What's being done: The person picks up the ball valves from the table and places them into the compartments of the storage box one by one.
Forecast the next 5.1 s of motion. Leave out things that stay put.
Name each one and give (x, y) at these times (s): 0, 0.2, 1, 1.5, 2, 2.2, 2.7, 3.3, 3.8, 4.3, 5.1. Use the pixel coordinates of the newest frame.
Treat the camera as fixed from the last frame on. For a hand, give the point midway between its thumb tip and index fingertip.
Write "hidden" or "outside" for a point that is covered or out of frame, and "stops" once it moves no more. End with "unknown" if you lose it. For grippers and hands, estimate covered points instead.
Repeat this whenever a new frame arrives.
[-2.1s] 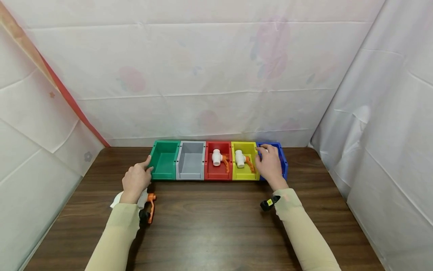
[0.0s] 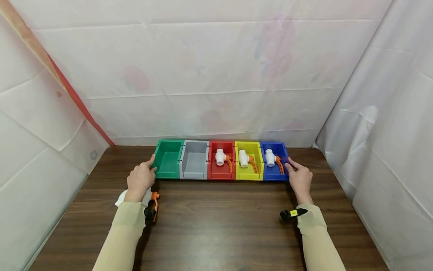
white ball valve with orange handle: (150, 197) (150, 197) (150, 197) (149, 197) (149, 197) (149, 198) (150, 197) (152, 197) (156, 192) (160, 181) (173, 159)
left hand: (148, 160) (147, 160) (143, 174) (147, 189) (146, 198) (143, 199) (143, 201) (146, 201) (149, 195) (153, 185) (165, 163)

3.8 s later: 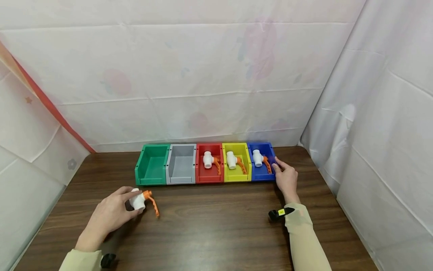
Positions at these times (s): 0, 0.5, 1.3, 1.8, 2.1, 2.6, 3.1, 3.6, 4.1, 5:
white ball valve with orange handle: (141, 199) (146, 187) (159, 164) (168, 159) (173, 159) (180, 158) (183, 160) stops
left hand: (134, 203) (138, 192) (151, 168) (160, 163) (165, 162) (172, 160) (176, 162) stops

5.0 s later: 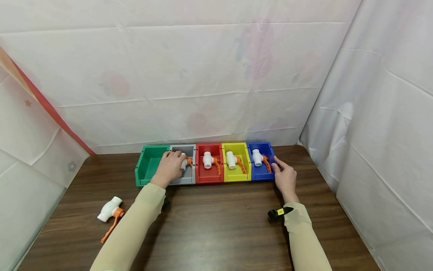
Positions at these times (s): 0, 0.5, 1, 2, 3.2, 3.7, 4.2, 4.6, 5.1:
white ball valve with orange handle: (112, 212) (112, 212) (112, 212) (115, 209) (118, 214) (117, 212) (120, 204) (122, 192) (125, 180)
left hand: (178, 163) (177, 164) (157, 169) (114, 207) (112, 215) (111, 215) (113, 207) (114, 195) (118, 185)

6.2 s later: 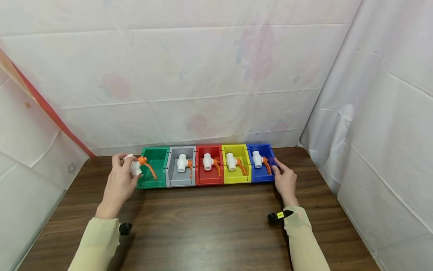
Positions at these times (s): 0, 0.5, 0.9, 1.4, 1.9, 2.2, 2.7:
white ball valve with orange handle: (138, 165) (147, 162) (152, 164) (153, 165) (157, 164) stops
left hand: (131, 169) (139, 167) (146, 169) (147, 168) (149, 165) stops

